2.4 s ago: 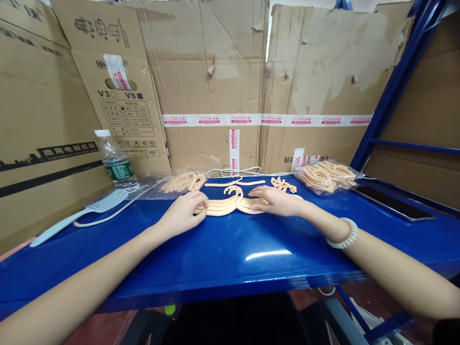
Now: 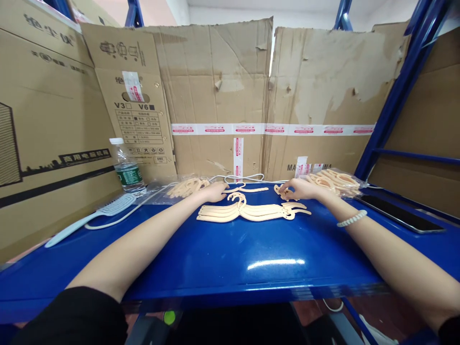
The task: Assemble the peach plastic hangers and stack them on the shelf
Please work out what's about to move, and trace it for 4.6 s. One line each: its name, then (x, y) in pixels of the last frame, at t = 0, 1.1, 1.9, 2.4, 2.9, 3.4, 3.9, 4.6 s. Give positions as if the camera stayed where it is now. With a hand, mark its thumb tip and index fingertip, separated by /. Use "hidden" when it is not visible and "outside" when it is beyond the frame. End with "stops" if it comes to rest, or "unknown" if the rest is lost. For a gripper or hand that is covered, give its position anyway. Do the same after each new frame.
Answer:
peach plastic hanger: (240, 189) (238, 178) (237, 197) (233, 197) (236, 198) (236, 198) (237, 198) (230, 187)
peach hanger end piece: (282, 191) (278, 173) (277, 179) (282, 183) (283, 188) (281, 189) (281, 189) (292, 180)
left hand: (224, 195)/(229, 190) (221, 186)/(227, 185) (222, 208)/(227, 204) (221, 207)/(222, 204) (221, 206)/(221, 204) (222, 206)/(222, 205) (223, 208)/(225, 205) (220, 204)/(221, 200)
right hand: (285, 197)/(279, 195) (285, 166)/(284, 168) (275, 196)/(278, 181) (280, 197)/(279, 194) (275, 195)/(277, 196) (273, 199)/(277, 199) (269, 200)/(277, 199) (285, 180)/(282, 181)

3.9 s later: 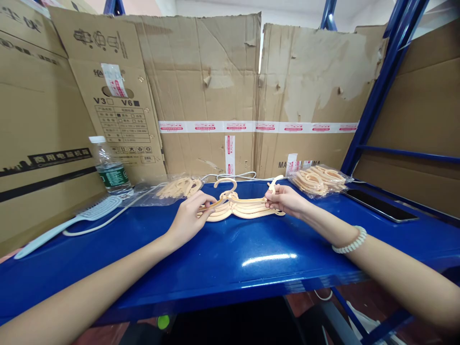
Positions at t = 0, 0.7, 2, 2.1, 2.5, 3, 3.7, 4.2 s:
peach plastic hanger: (229, 196) (222, 185) (234, 216) (233, 216) (234, 216) (237, 211) stops
peach hanger end piece: (273, 186) (283, 177) (290, 212) (285, 214) (295, 217) hidden hidden (290, 209)
left hand: (214, 207)/(216, 204) (211, 203)/(213, 199) (211, 224)/(211, 225) (212, 225)/(211, 227) (220, 225)/(222, 210) (220, 219)/(222, 205) (221, 214)/(223, 201) (220, 215)/(221, 202)
right hand: (261, 198)/(269, 196) (277, 177)/(273, 178) (283, 204)/(281, 199) (271, 200)/(267, 194) (250, 223)/(245, 203) unknown

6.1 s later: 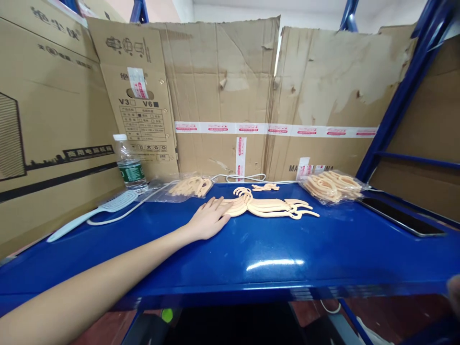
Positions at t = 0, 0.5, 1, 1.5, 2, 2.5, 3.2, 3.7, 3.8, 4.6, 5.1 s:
peach plastic hanger: (247, 210) (247, 210) (247, 210) (247, 210) (247, 210) (247, 207) (249, 202) (262, 190) (262, 190) (259, 194) (258, 196)
peach hanger end piece: (270, 186) (268, 184) (262, 187) (239, 193) (224, 200) (208, 193) (196, 194) (203, 192) (204, 191) (206, 196) (204, 198)
left hand: (230, 215)/(232, 202) (229, 215)/(231, 200) (208, 189)/(217, 181) (233, 210)/(233, 206) (234, 207)/(230, 208) (218, 200)/(215, 200) (214, 203)/(215, 197) (218, 200)/(213, 200) (219, 199)/(213, 200) (219, 204)/(213, 203) (216, 211)/(211, 204)

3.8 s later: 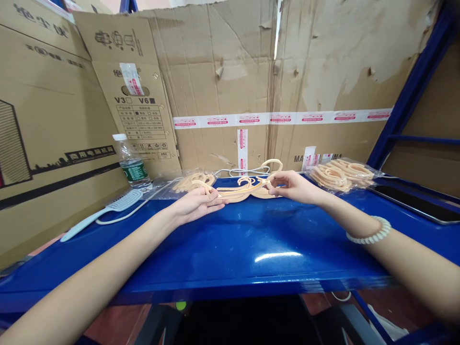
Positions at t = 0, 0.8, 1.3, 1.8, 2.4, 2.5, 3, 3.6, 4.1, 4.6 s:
peach plastic hanger: (266, 183) (263, 187) (261, 189) (260, 184) (264, 177) (264, 177) (260, 196) (256, 202) (254, 199) (252, 196)
peach hanger end piece: hidden hidden hidden hidden hidden hidden (332, 207) (326, 207) (321, 205) (318, 202)
peach hanger end piece: (205, 187) (208, 192) (206, 194) (203, 192) (202, 190) (199, 184) (201, 211) stops
left hand: (221, 194)/(215, 195) (222, 199)/(216, 198) (219, 206)/(214, 199) (216, 208)/(214, 200) (218, 188)/(215, 188) (212, 180)/(212, 182) (204, 211)/(200, 210) (203, 219)/(197, 217) stops
right hand: (267, 193)/(269, 190) (267, 197)/(267, 195) (265, 199)/(262, 195) (263, 200)/(263, 196) (263, 189)/(265, 188) (265, 189)/(266, 189) (268, 203)/(266, 203) (261, 207)/(259, 202) (258, 204)/(255, 198) (256, 200)/(255, 194)

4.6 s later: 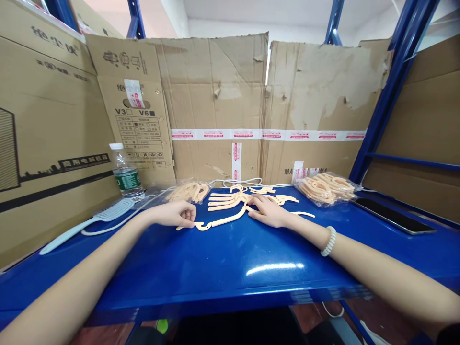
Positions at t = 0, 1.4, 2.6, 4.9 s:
peach plastic hanger: (245, 207) (248, 216) (250, 219) (249, 212)
peach hanger end piece: (303, 214) (305, 218) (309, 221) (297, 217)
left hand: (197, 227)/(191, 224) (179, 230)/(176, 226) (175, 228)/(175, 227) (185, 219)/(187, 221)
right hand: (249, 211)/(248, 205) (310, 221)/(308, 218) (315, 222)/(312, 220) outside/(312, 339)

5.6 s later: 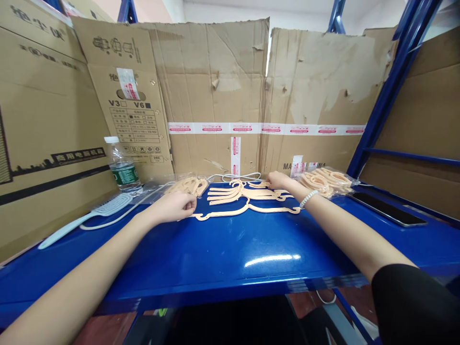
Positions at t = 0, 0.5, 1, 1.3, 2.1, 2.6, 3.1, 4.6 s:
peach plastic hanger: (241, 195) (241, 195) (241, 195) (241, 195) (242, 194) (250, 176) (255, 188) (247, 187)
peach hanger end piece: (262, 184) (261, 185) (261, 176) (225, 180) (190, 188) (185, 184) (195, 190) (188, 189)
left hand: (193, 211)/(191, 213) (194, 210)/(192, 213) (209, 213)/(209, 212) (226, 206)/(224, 203) (212, 193)/(206, 199) (205, 190)/(202, 191) (209, 200)/(205, 200) (203, 205)/(198, 198)
right hand: (270, 187)/(268, 186) (271, 186)/(270, 186) (271, 178)/(271, 179) (241, 187)/(240, 191) (255, 200)/(259, 200) (262, 190)/(263, 186) (264, 201)/(264, 198) (260, 199)/(259, 198)

